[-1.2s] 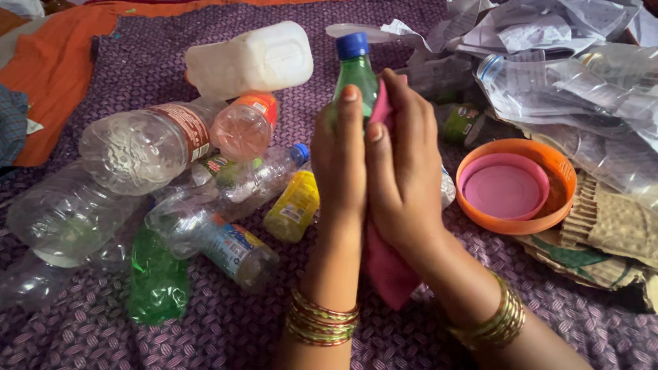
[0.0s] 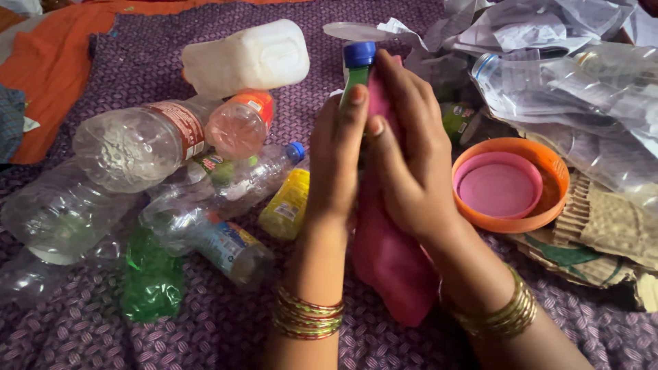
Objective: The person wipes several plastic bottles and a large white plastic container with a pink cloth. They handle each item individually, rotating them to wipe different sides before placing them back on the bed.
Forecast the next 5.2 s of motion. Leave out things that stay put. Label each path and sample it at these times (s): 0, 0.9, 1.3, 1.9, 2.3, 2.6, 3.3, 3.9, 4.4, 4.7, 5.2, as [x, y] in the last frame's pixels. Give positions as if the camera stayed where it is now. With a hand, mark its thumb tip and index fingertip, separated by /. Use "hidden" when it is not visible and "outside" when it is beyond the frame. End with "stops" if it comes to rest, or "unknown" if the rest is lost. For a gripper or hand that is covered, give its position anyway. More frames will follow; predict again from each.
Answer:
green plastic bottle with blue cap: [358, 121] [310, 135] [325, 132] [306, 146] [328, 140] [355, 132] [421, 164] [431, 200] [410, 152] [401, 155] [401, 155]
pink cloth: [389, 236] [385, 259] [384, 254] [380, 244] [385, 232] [391, 232] [455, 194] [503, 213] [428, 194] [417, 195] [423, 197]
left hand: [357, 96]/[375, 105] [295, 89]/[312, 93] [279, 96]/[341, 120] [253, 121]/[302, 122] [282, 99]/[318, 88] [310, 96]/[365, 85] [437, 176]/[421, 153] [461, 198]/[475, 173] [419, 137]/[398, 130] [390, 109]/[404, 96] [378, 100]/[407, 85]
right hand: [377, 122]/[391, 69] [333, 159]/[330, 98] [348, 177]/[338, 155] [355, 140]/[347, 113] [371, 122]/[349, 98] [388, 115]/[378, 79] [508, 55]/[465, 66] [550, 49]/[499, 80] [441, 83]/[447, 64] [425, 84]/[419, 57] [436, 81]/[412, 66]

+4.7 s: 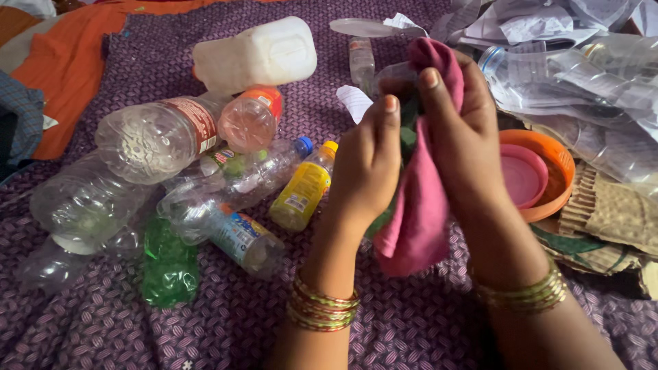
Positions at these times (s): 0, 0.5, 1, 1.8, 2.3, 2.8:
green plastic bottle with blue cap: [406, 146] [406, 146] [336, 103] [309, 113] [299, 124] [300, 124]
pink cloth: [422, 185] [427, 187] [382, 203] [368, 205] [364, 229] [367, 230]
left hand: [395, 100]/[409, 89] [383, 92]/[411, 77] [290, 88]/[315, 82] [283, 97]/[258, 88] [290, 118]/[274, 102] [316, 118]/[293, 96]
right hand: [429, 76]/[423, 50] [440, 72]/[417, 58] [350, 125]/[365, 85] [341, 149]/[350, 91] [331, 167]/[324, 113] [330, 174]/[321, 123]

